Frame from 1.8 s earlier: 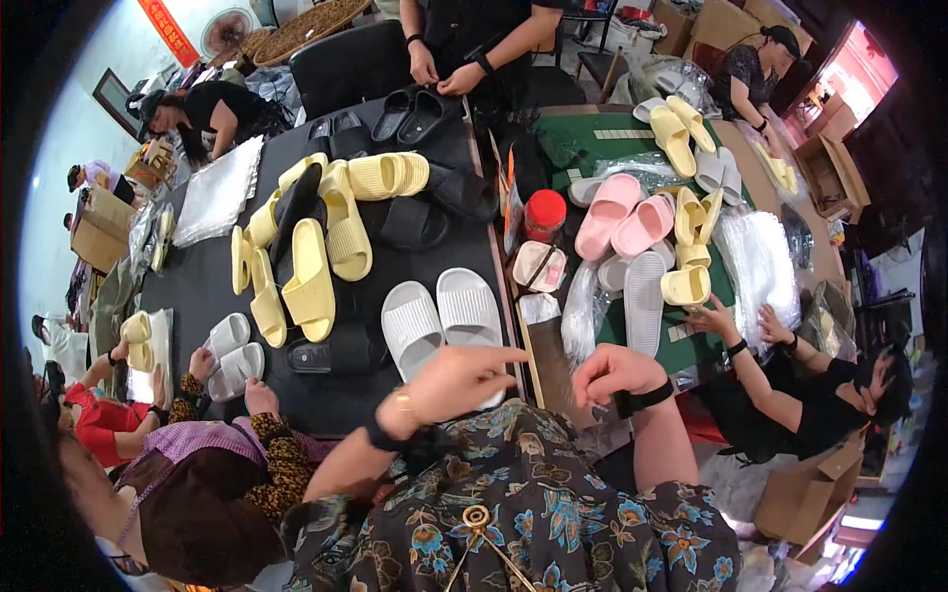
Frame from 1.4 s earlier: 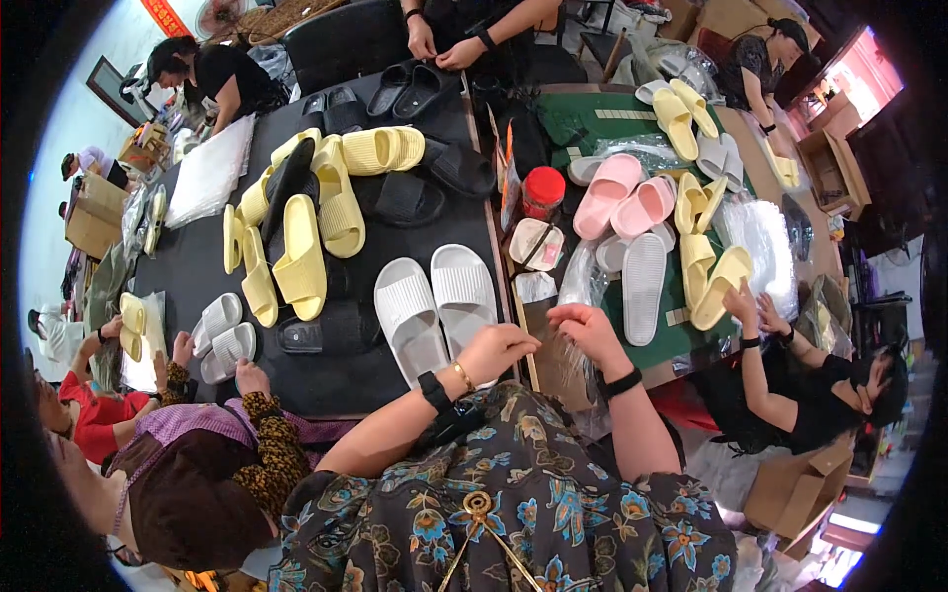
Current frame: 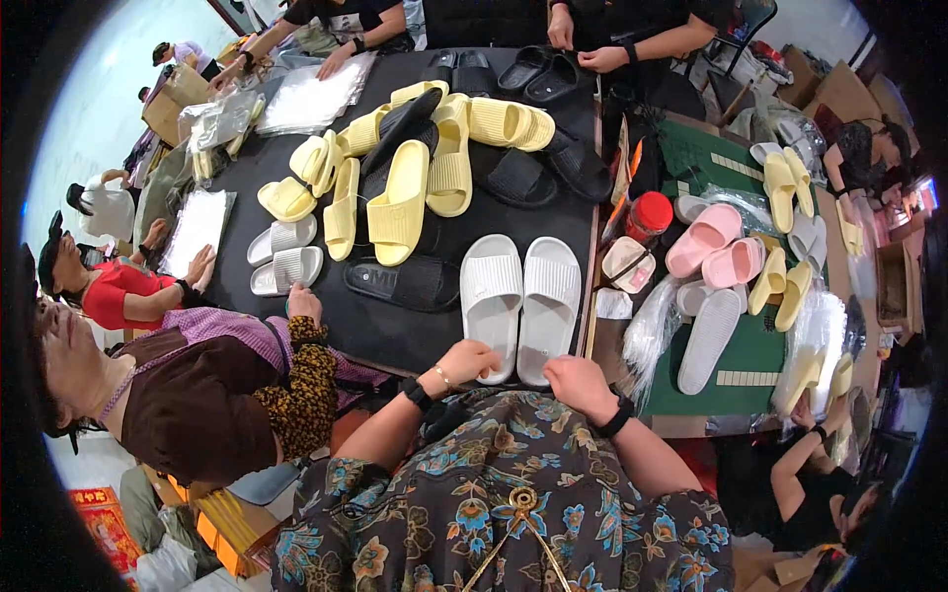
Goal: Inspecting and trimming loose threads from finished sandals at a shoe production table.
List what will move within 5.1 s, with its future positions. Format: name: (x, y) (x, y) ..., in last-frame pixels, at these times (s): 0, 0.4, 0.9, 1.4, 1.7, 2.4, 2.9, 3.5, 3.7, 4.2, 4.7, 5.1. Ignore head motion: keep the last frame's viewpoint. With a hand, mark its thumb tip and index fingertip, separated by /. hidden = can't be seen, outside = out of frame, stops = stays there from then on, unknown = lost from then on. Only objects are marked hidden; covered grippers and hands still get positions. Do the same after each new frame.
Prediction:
thin clear plastic tie: (521, 367) (511, 348) (510, 324) (520, 305) (519, 302) (525, 246) (550, 257) (511, 260) (513, 261) (528, 270) (531, 278) (529, 279)
left hand: (495, 353)/(494, 366) (496, 333)/(492, 346) (494, 314)/(493, 316) (508, 337)/(512, 312) (495, 322)/(502, 299) (480, 244)/(476, 239) (508, 257)/(507, 248) (508, 253)/(506, 244) (507, 255)/(507, 248) (527, 253)/(525, 251) (531, 264)/(529, 265) (530, 265)/(528, 265)
right hand: (547, 370)/(549, 369) (531, 374)/(536, 376) (531, 346)/(533, 345) (538, 321)/(541, 305) (544, 323)/(542, 306) (569, 257)/(573, 249) (598, 256)/(599, 254) (520, 351)/(530, 345) (525, 344)/(531, 342) (536, 327)/(539, 324) (539, 327)/(539, 324) (528, 329)/(528, 316)

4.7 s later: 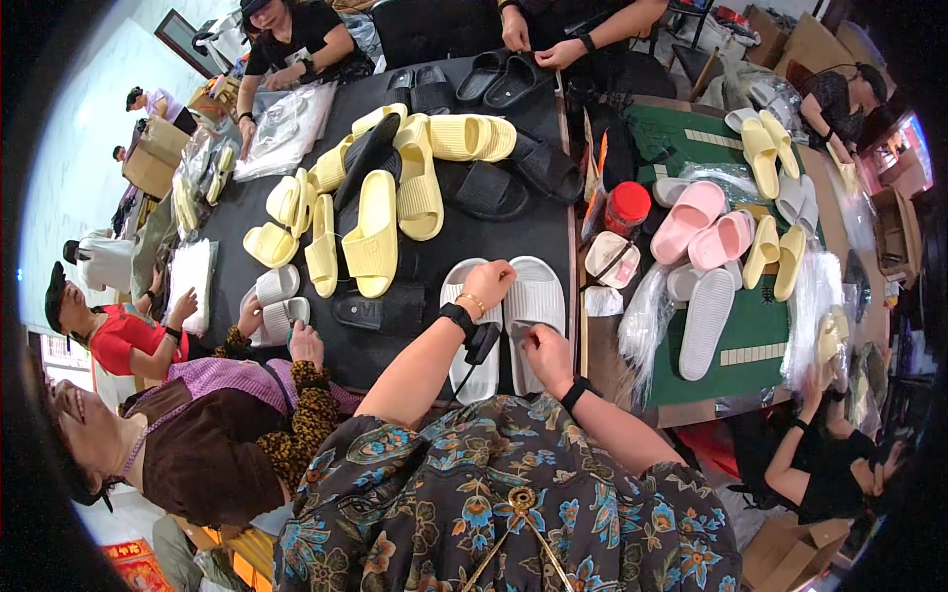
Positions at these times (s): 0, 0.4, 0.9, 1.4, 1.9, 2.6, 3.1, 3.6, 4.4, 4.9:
thin clear plastic tie: (514, 289) (513, 290) (517, 285) (522, 287) (522, 286) (510, 269) (502, 274) stops
right hand: (528, 337)/(528, 334) (518, 339)/(517, 326) (515, 337)/(516, 337) (515, 337)/(516, 337) (518, 341)/(517, 334) (512, 274)/(511, 261) (514, 269)/(510, 270) (512, 269)/(509, 270) (510, 274)/(508, 277) (508, 282)/(509, 284)

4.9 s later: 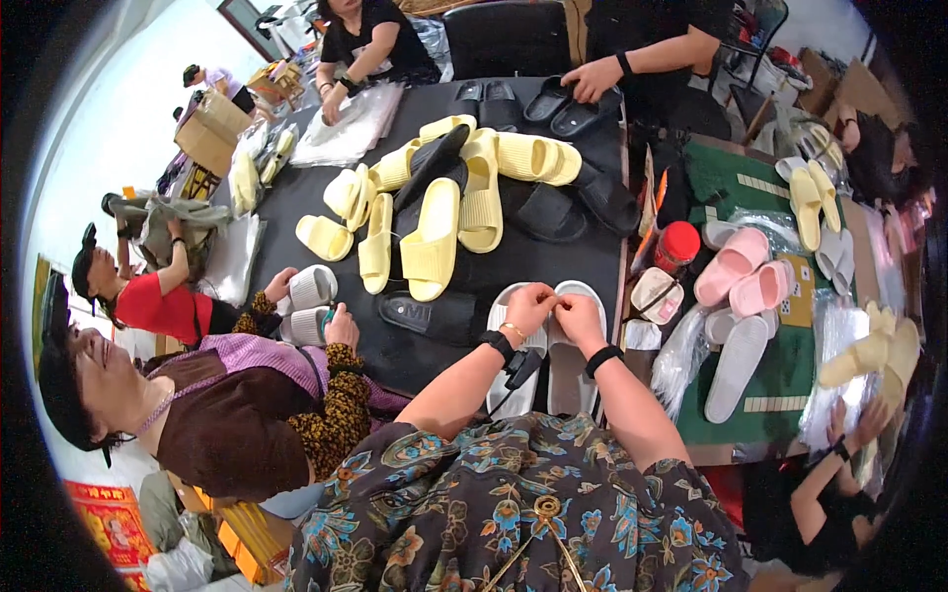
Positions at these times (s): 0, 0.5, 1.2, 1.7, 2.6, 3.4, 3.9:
white ribbed slide sandal: (517, 355) (517, 355) (713, 310) (735, 293) stops
white ribbed slide sandal: (572, 355) (574, 347) (763, 328) (748, 349) stops
black ribbed slide sandal: (427, 315) (432, 315) (485, 336) (528, 359) (572, 356) (590, 352) (590, 352)
black ribbed slide sandal: hidden hidden hidden (494, 293) (528, 328) (537, 338) (537, 338)
left hand: (555, 298)/(554, 298) (452, 312)/(436, 299) (487, 335)/(488, 326) (503, 325)/(488, 305) (525, 333)/(517, 331) (502, 358)/(490, 342) (503, 354)/(496, 344)
right hand: (556, 305)/(556, 306) (586, 349)/(602, 308) (784, 338)/(809, 318) (597, 348)/(618, 317) (588, 356)/(608, 321) (681, 411)/(682, 414) (679, 411)/(680, 413)

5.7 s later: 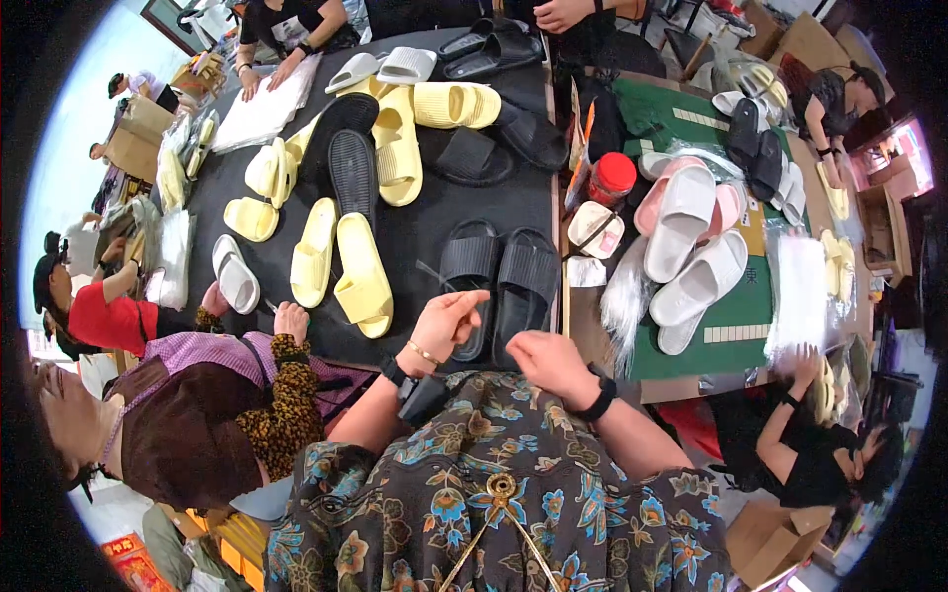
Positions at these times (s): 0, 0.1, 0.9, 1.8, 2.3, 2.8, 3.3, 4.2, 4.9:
thin clear plastic tie: (471, 306) (479, 325) (468, 326) (467, 308) (466, 278) (502, 239) (497, 227) (505, 242) (510, 243)
left hand: (471, 293)/(485, 296) (471, 308)/(478, 323) (465, 316)/(455, 332) (463, 297)/(452, 316) (443, 264)/(438, 271) (449, 234)/(435, 232) (446, 230)/(442, 219) (498, 246)/(496, 243) (504, 247)/(503, 245)
right hand: (517, 347)/(519, 347) (504, 364)/(510, 365) (476, 363)/(487, 367) (471, 337)/(479, 340) (497, 304)/(499, 298) (567, 245)/(574, 247) (552, 232)/(556, 229) (514, 243)/(512, 234) (516, 246)/(515, 241)

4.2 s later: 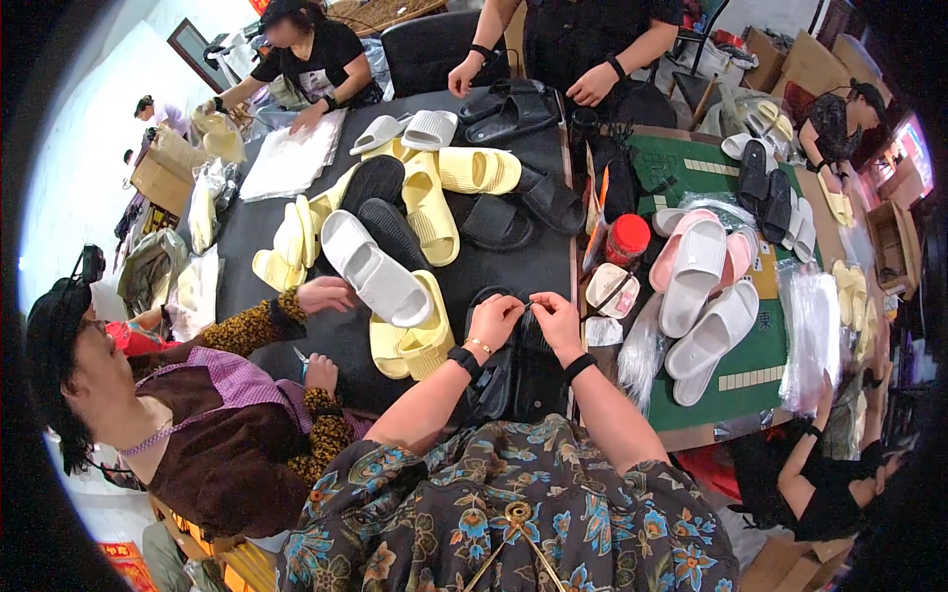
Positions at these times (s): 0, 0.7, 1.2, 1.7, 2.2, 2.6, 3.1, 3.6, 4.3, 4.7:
black ribbed slide sandal: (539, 370) (539, 370) (539, 370) (539, 370) (539, 370) (548, 359) (543, 364) (551, 358) (788, 298) (789, 274)
black ribbed slide sandal: (492, 363) (492, 363) (492, 363) (492, 363) (492, 363) (492, 363) (492, 363) (492, 363) (763, 276) (765, 268)
yellow ribbed slide sandal: (427, 332) (427, 332) (427, 332) (427, 332) (427, 332) (427, 332) (427, 332) (427, 332) (511, 381) (543, 361)
yellow ribbed slide sandal: (388, 342) (388, 342) (388, 342) (388, 342) (388, 342) (396, 334) (394, 342) (406, 375) (471, 312) (486, 320)
left hand: (521, 309)/(518, 306) (526, 310)/(525, 308) (531, 311)/(529, 311) (537, 314)/(536, 314) (517, 319)/(516, 318) (437, 319)/(427, 310) (420, 363)/(414, 334) (427, 362)/(411, 350) (448, 329)/(462, 322) (491, 327)/(498, 325)
right hand: (536, 305)/(534, 297) (538, 308)/(537, 303) (541, 314)/(541, 312) (544, 316)/(545, 315) (525, 315)/(526, 314) (509, 358)/(514, 336) (510, 381)/(509, 358) (553, 369)/(559, 357) (770, 322)/(794, 305) (570, 390)/(578, 358)

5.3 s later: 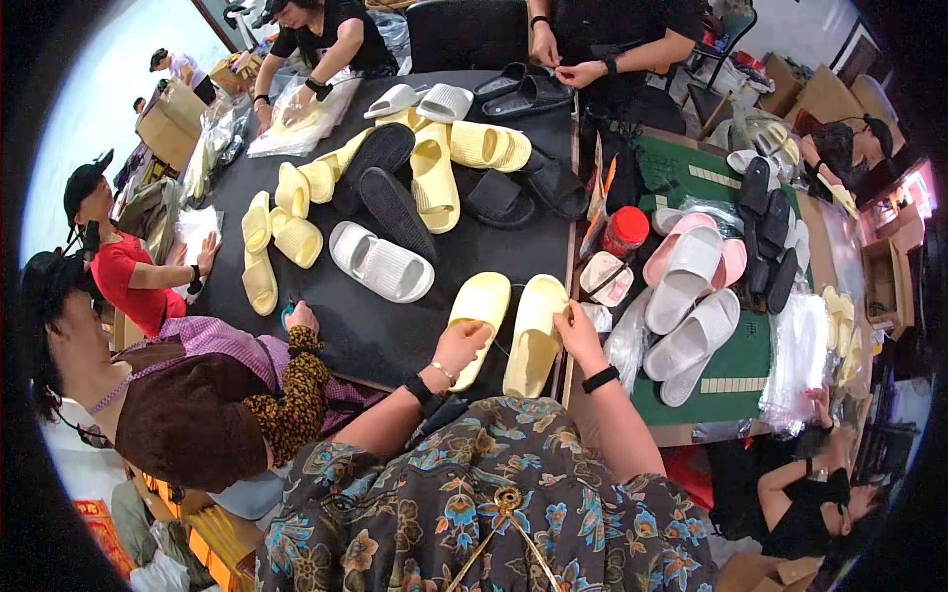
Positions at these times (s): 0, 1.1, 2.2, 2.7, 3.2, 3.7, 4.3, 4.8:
thin clear plastic tie: hidden (620, 380) (567, 373) (565, 373) (568, 358) (573, 360) (464, 309) (449, 294)
left hand: (485, 330)/(481, 323) (453, 334)/(445, 319) (560, 372)/(565, 372) (544, 372)/(547, 367) (558, 362)/(563, 351) (564, 363)/(560, 361) (467, 315)/(474, 321) (463, 310)/(469, 316)
right hand: (558, 315)/(568, 301) (623, 382)/(626, 385) (569, 381)/(569, 389) (585, 395)/(582, 383) (574, 362)/(576, 365) (584, 361)/(590, 352) (604, 351)/(603, 347) (522, 366)/(518, 369)

